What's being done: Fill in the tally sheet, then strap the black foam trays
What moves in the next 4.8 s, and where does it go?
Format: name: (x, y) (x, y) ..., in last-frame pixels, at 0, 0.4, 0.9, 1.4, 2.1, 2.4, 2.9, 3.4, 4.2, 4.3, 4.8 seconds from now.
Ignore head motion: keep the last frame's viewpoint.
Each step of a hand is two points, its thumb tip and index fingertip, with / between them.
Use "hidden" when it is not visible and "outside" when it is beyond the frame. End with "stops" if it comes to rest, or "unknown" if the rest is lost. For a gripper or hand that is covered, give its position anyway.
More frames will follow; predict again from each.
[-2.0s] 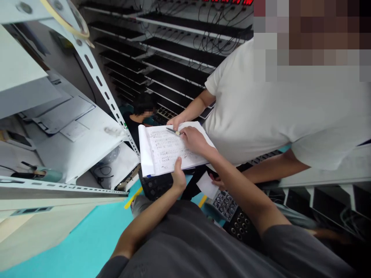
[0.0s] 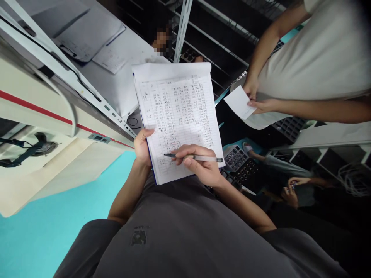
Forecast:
blue clipboard with tally sheets: (179, 124) (181, 127) (172, 116) (163, 119) (158, 117) (151, 121) (150, 116) stops
pen with black tip: (194, 158) (279, 135) (236, 138) (223, 138) (227, 140) (241, 140) (249, 137) (249, 136) (242, 138) (242, 138) (246, 139)
left hand: (152, 131)/(164, 126) (151, 139)/(160, 126) (146, 127)/(149, 110) (133, 142)/(139, 126) (136, 152)/(139, 127) (131, 151)/(133, 124) (135, 146)/(132, 116) (137, 144)/(132, 114) (133, 145)/(129, 117) (133, 145)/(128, 117) (136, 148)/(131, 120)
right hand: (185, 160)/(178, 156) (265, 127)/(252, 121) (225, 135)/(227, 118) (210, 134)/(213, 117) (206, 141)/(197, 141) (213, 142)/(207, 142) (217, 137)/(213, 140) (217, 134)/(215, 140) (213, 136)/(210, 141) (213, 135)/(210, 140) (218, 137)/(215, 142)

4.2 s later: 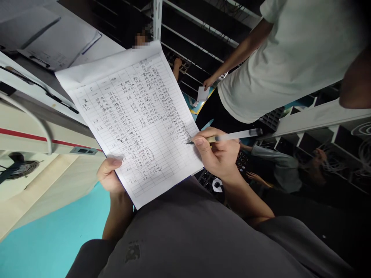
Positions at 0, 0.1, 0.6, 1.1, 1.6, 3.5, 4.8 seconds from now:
blue clipboard with tally sheets: (134, 125) (134, 125) (136, 125) (147, 134) (142, 134) hidden (139, 124)
pen with black tip: (224, 137) (224, 137) (229, 139) (240, 113) hidden (230, 91) (182, 161)
left hand: (118, 157)/(111, 128) (118, 157)/(110, 128) (120, 160)/(113, 131) (127, 164)/(128, 139) (129, 178)/(131, 154) unknown
right hand: (196, 139)/(195, 144) (196, 138)/(194, 143) (201, 139)/(199, 144) (221, 107)/(212, 106) (184, 128)/(179, 135) (235, 93)/(214, 92) (158, 168)/(155, 169)

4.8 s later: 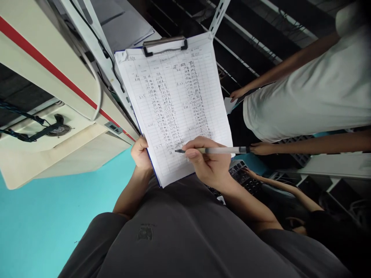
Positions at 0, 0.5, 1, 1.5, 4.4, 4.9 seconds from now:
blue clipboard with tally sheets: (175, 110) (180, 104) (174, 107) (174, 108) hidden (213, 103)
pen with black tip: (212, 151) (215, 155) (208, 152) (210, 154) (253, 149) (321, 135)
right hand: (186, 151)/(182, 152) (184, 153)/(184, 153) (183, 152)/(181, 154) (184, 153)/(183, 155) (223, 145)/(218, 149) (310, 120)/(282, 116)

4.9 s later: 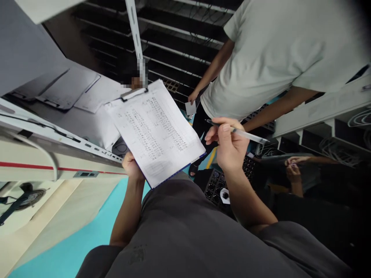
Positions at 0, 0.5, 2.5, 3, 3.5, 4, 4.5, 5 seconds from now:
blue clipboard with tally sheets: (157, 133) hidden (236, 102) (236, 102) hidden hidden hidden hidden
pen with black tip: (237, 131) (221, 102) (203, 84) (204, 91) hidden hidden hidden hidden
right hand: (223, 125)/(211, 123) (217, 100)/(217, 105) (207, 70)/(215, 83) (209, 94)/(209, 95) (41, 228)/(46, 219) (37, 202)/(47, 192) outside/(17, 217) outside

